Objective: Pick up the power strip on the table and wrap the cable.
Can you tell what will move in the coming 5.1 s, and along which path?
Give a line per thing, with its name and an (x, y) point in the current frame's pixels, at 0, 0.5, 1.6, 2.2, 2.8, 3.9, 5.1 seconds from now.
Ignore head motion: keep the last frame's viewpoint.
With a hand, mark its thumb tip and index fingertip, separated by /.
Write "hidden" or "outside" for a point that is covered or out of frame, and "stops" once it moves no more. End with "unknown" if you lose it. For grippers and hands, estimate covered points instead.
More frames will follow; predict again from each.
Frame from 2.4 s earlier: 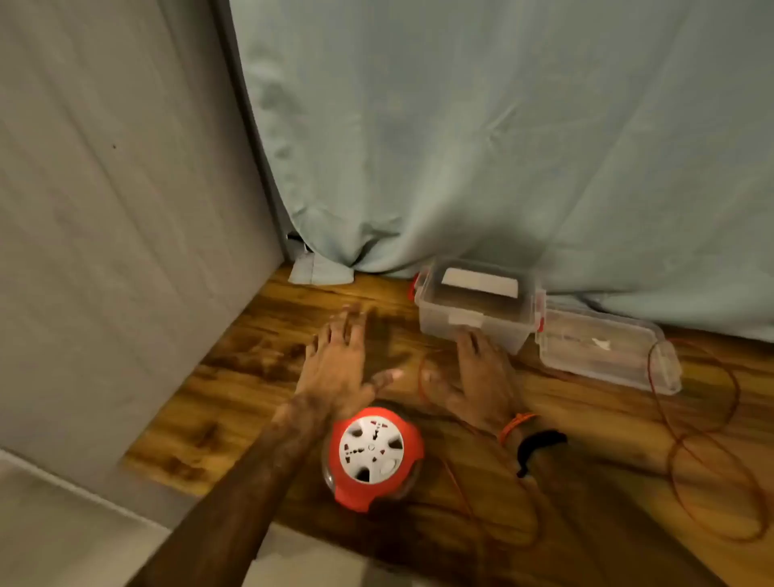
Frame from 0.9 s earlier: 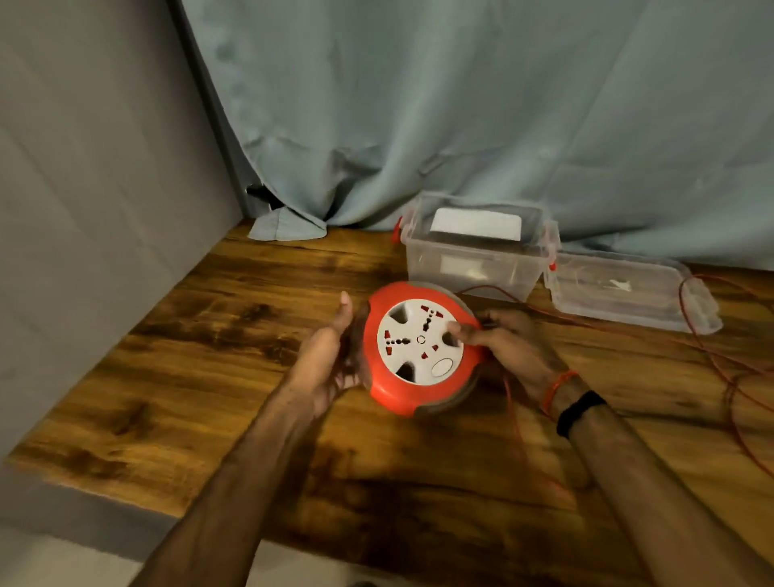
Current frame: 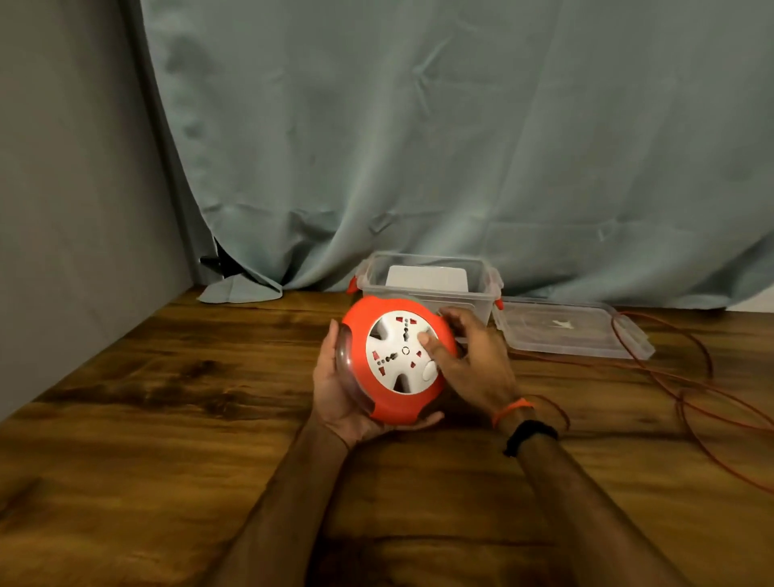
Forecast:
left hand: (349, 319)/(417, 330) (340, 316)/(406, 318) (344, 319)/(408, 317) (349, 323)/(410, 320) stops
right hand: (422, 334)/(438, 310) (407, 368)/(423, 325) (406, 351)/(430, 358) (415, 374)/(423, 318) (415, 362)/(430, 344) (428, 360)/(438, 334) (425, 364)/(433, 334)

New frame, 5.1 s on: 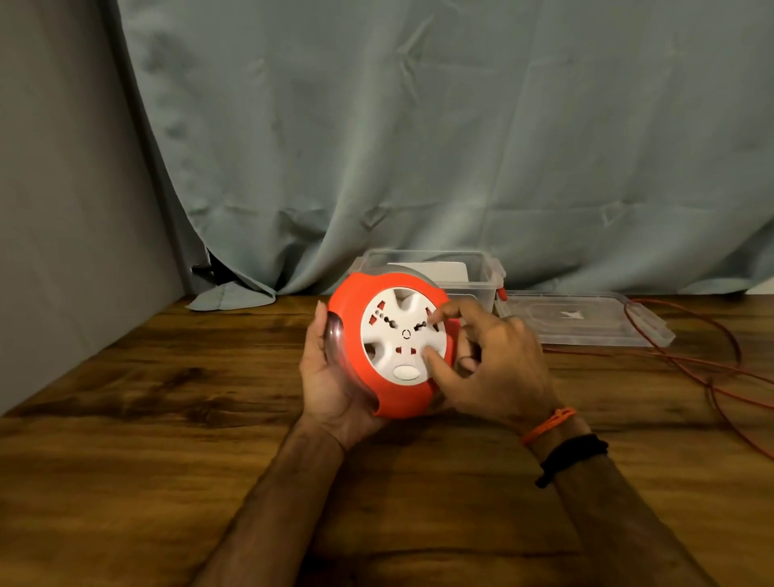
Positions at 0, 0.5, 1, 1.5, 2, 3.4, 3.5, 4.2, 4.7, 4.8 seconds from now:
round orange and white power strip reel with cable: (393, 344) (403, 350) (397, 342) (399, 346) (405, 346) (404, 346) (402, 346) (411, 347) (404, 349) (404, 349)
left hand: (335, 306)/(409, 303) (346, 310)/(413, 309) (334, 306)/(405, 302) (332, 309)/(398, 303) (343, 309)/(407, 307) (341, 308)/(413, 306) (342, 308)/(414, 307) (354, 308)/(417, 306) (344, 308)/(408, 305) (345, 308)/(410, 307)
right hand: (422, 351)/(429, 319) (427, 362)/(414, 304) (393, 347)/(433, 369) (420, 362)/(415, 302) (388, 343)/(441, 378) (400, 348)/(442, 357) (423, 348)/(439, 327) (396, 373)/(447, 356) (445, 357)/(425, 313) (444, 362)/(415, 301)

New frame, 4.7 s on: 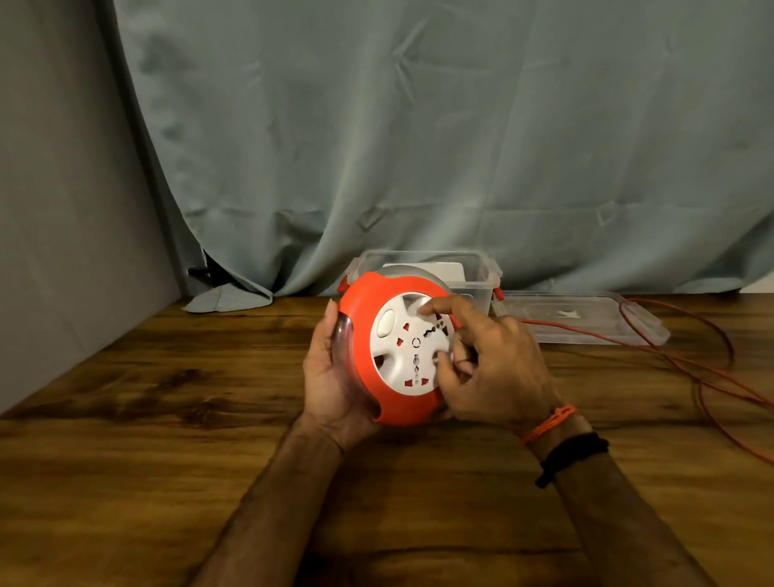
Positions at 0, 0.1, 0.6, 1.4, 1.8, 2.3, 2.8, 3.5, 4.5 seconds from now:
right hand: (442, 355)/(422, 312) (441, 361)/(412, 300) (416, 374)/(434, 322) (439, 357)/(411, 301) (400, 373)/(439, 337) (428, 354)/(426, 316) (428, 368)/(422, 308) (435, 352)/(429, 317) (395, 353)/(440, 369)

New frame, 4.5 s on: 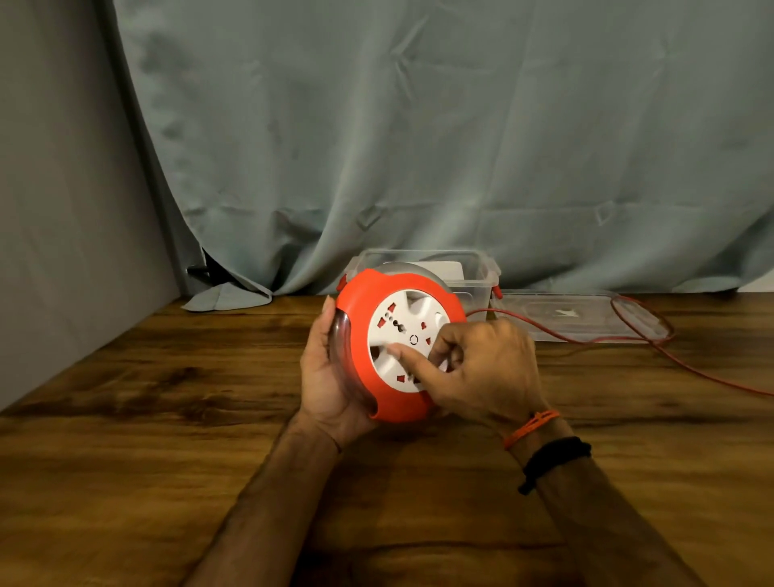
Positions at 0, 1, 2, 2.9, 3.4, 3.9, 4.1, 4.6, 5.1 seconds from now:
left hand: (338, 303)/(410, 303) (351, 305)/(414, 307) (349, 306)/(417, 308) (349, 305)/(420, 308) (363, 309)/(434, 317) (345, 303)/(423, 308) (341, 306)/(417, 308) (345, 309)/(414, 309) (352, 315)/(428, 324)
right hand: (394, 349)/(439, 366) (389, 360)/(452, 368) (430, 362)/(418, 301) (439, 355)/(410, 301) (415, 381)/(443, 328) (421, 353)/(432, 339) (425, 364)/(414, 301) (389, 375)/(440, 354) (433, 368)/(412, 314)

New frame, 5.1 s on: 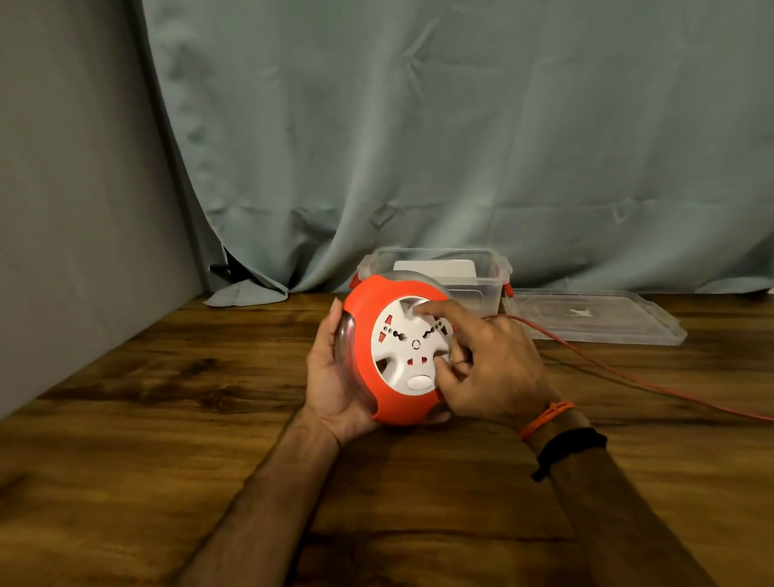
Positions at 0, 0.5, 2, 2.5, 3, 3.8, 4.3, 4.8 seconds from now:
right hand: (436, 361)/(417, 308) (431, 368)/(424, 305) (409, 376)/(453, 349) (438, 356)/(439, 329) (438, 362)/(416, 304) (439, 351)/(429, 311) (435, 364)/(417, 303) (391, 369)/(450, 368)

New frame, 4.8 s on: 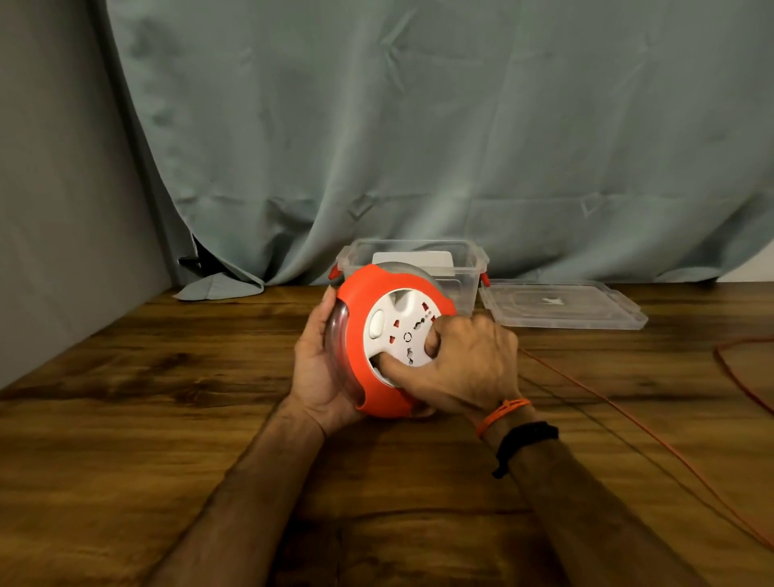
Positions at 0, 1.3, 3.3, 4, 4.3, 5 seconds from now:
left hand: (348, 293)/(417, 303) (341, 290)/(411, 296) (338, 291)/(409, 302) (337, 288)/(406, 290) (335, 291)/(409, 297) (344, 290)/(415, 298)
right hand: (376, 355)/(433, 354) (371, 351)/(429, 357) (422, 348)/(400, 289) (372, 341)/(431, 361) (420, 338)/(420, 305) (410, 359)/(416, 301)

